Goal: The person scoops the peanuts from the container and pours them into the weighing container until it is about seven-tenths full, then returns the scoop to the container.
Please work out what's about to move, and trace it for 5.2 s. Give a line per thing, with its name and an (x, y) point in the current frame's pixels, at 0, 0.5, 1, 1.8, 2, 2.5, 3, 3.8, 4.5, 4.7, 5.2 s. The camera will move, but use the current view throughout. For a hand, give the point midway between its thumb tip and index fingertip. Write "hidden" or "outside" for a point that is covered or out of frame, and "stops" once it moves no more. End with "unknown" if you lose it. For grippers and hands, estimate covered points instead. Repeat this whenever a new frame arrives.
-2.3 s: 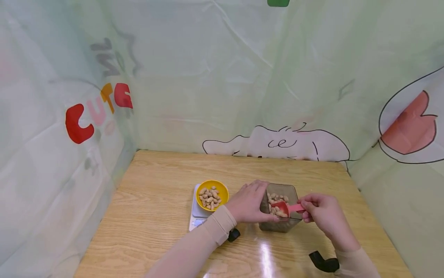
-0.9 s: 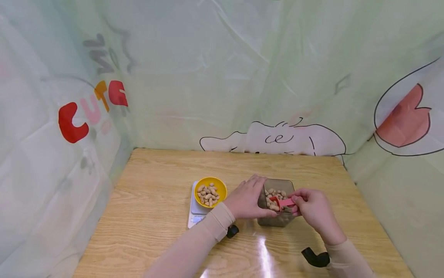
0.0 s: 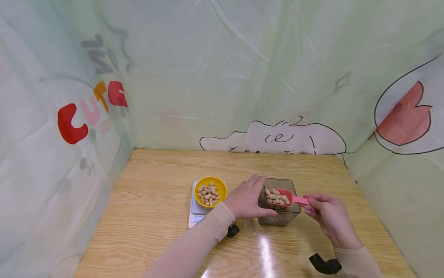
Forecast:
pink plastic scoop: (287, 198) (288, 197) (291, 194) (284, 187) (280, 186) (264, 183) (249, 183) (234, 185) (233, 183) stops
scoopful of peanuts: (278, 198) (279, 195) (282, 193) (275, 185) (270, 184) (255, 183) (241, 183) (227, 186) (225, 186) (219, 186) hidden
left hand: (282, 194) (282, 194) (282, 194) (275, 191) (267, 186) (252, 182) (231, 184) (217, 191) stops
right hand: (314, 197) (319, 197) (324, 194) (315, 185) (309, 183) (295, 180) (279, 179) (263, 179) (259, 176) stops

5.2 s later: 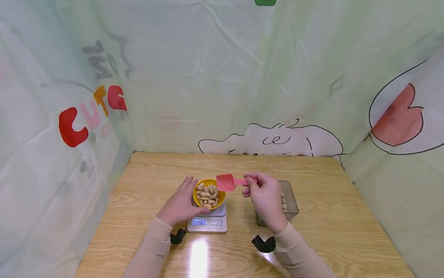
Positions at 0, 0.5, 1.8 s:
pink plastic scoop: (229, 182) (223, 190) (285, 187)
right hand: (255, 177) (252, 182) (317, 187)

